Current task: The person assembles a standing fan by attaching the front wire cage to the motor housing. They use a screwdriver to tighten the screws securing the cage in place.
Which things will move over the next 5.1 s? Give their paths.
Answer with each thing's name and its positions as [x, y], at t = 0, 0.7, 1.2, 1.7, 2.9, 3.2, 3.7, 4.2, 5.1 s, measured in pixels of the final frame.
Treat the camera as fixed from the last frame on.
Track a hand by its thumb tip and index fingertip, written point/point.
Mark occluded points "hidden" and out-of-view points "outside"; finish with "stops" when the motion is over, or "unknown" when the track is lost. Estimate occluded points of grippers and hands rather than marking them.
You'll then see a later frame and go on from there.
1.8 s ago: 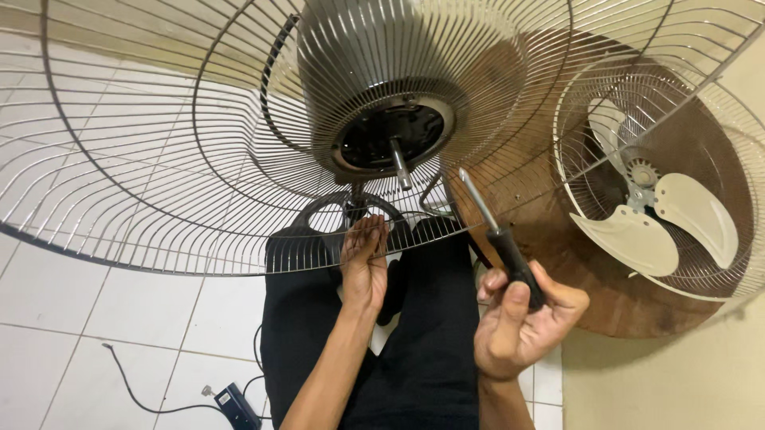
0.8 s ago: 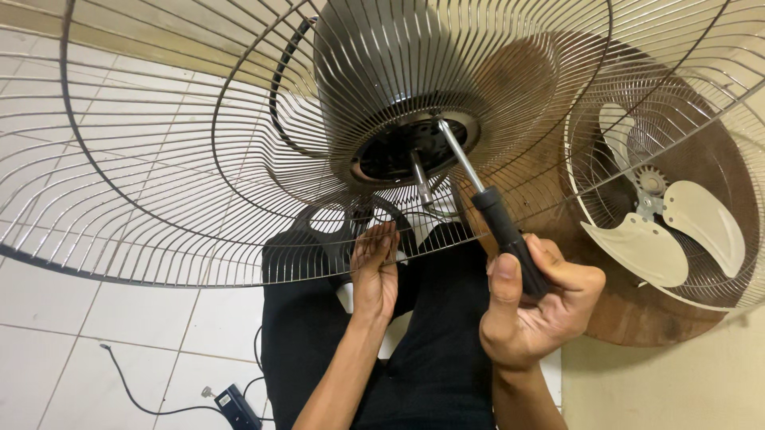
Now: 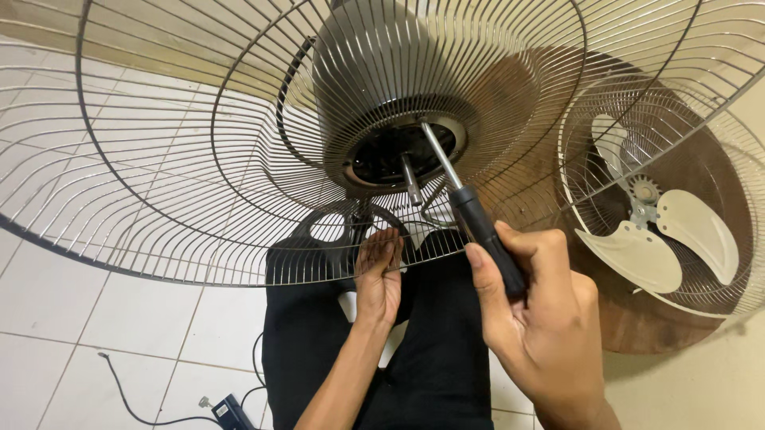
black-handled screwdriver: [469, 207] [479, 203] [475, 201] [480, 198] [476, 203] [494, 197] [487, 200] [490, 199] [477, 199]
right hand: [477, 253]/[504, 238] [482, 241]/[508, 224] [477, 236]/[505, 228] [507, 215]/[483, 232] [498, 218]/[471, 231] [489, 231]/[506, 218] [475, 231]/[494, 215] [504, 210]/[503, 215] [473, 227]/[495, 213]

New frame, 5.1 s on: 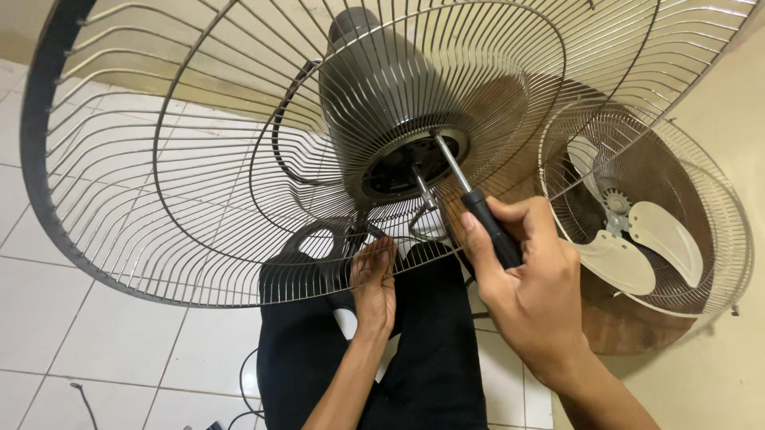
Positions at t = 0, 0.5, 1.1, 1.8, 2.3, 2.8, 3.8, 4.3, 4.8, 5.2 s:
black-handled screwdriver: [475, 201] [484, 193] [483, 187] [475, 187] [476, 191] [484, 192] [483, 176] [485, 191] [471, 197] [475, 191]
right hand: [472, 225]/[490, 213] [480, 211]/[493, 206] [480, 210]/[499, 198] [473, 199]/[486, 200] [471, 210]/[480, 206] [474, 210]/[488, 203] [491, 186]/[493, 185] [481, 211]/[492, 201] [477, 206]/[479, 202] [469, 207]/[486, 190]

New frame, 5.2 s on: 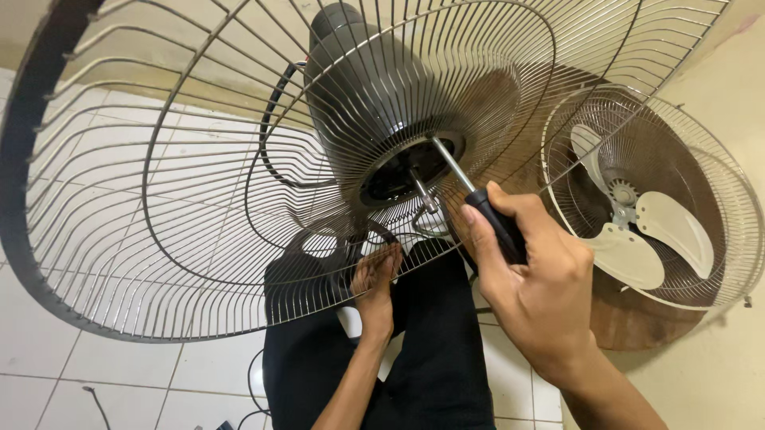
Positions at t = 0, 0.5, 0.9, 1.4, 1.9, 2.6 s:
black-handled screwdriver: [477, 198] [484, 190] [485, 205] [475, 205] [471, 202] [464, 217]
left hand: [390, 259]/[391, 248] [389, 260]/[390, 248] [382, 265]/[380, 254] [336, 275]/[322, 266] [286, 292]/[272, 277] [189, 270]/[153, 264]
right hand: [471, 215]/[489, 197] [504, 187]/[502, 207] [483, 222]/[500, 204] [469, 219]/[481, 205] [465, 216]/[475, 206] [456, 226]/[481, 220]

